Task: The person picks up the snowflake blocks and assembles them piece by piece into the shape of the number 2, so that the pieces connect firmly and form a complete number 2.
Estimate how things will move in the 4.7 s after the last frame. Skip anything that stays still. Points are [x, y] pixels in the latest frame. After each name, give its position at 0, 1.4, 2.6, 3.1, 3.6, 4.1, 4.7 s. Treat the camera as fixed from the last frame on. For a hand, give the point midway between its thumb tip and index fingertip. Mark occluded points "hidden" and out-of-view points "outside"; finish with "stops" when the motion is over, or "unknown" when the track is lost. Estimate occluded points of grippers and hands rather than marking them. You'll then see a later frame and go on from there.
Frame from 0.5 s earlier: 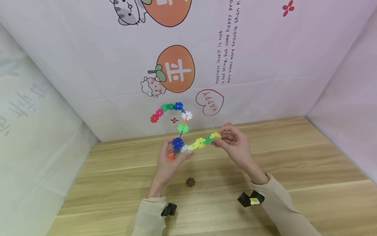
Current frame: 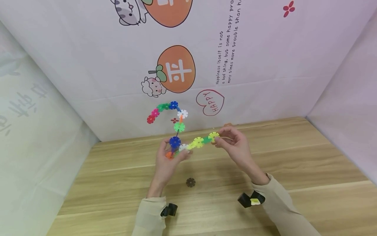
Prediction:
brown snowflake block: [191, 182] [190, 183] [199, 175] [212, 151] [223, 139] [222, 138] [225, 142]
right hand: [220, 136] [191, 177] [201, 173] [216, 150] [227, 138] [226, 139] [226, 144]

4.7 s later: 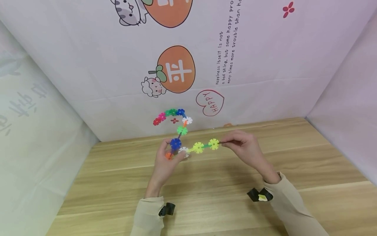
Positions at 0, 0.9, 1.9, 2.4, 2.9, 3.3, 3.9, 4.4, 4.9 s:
multicolored snowflake block chain: [182, 130] [183, 132] [184, 130] [188, 132] [187, 134] [188, 139] [189, 143] [190, 147] [198, 153]
brown snowflake block: [224, 142] [223, 142] [225, 138] [228, 137] [229, 134] [228, 134] [230, 139] [229, 142] [239, 151]
left hand: [187, 148] [187, 148] [189, 148] [188, 147] [189, 149] [192, 147] [196, 153] [194, 148] [202, 153]
right hand: [226, 144] [224, 144] [216, 145] [218, 143] [221, 142] [221, 143] [222, 146] [223, 151] [232, 160]

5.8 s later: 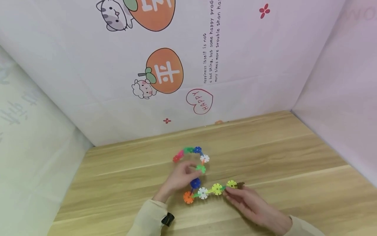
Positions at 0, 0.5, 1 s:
right hand: [231, 188] [234, 194] [234, 198]

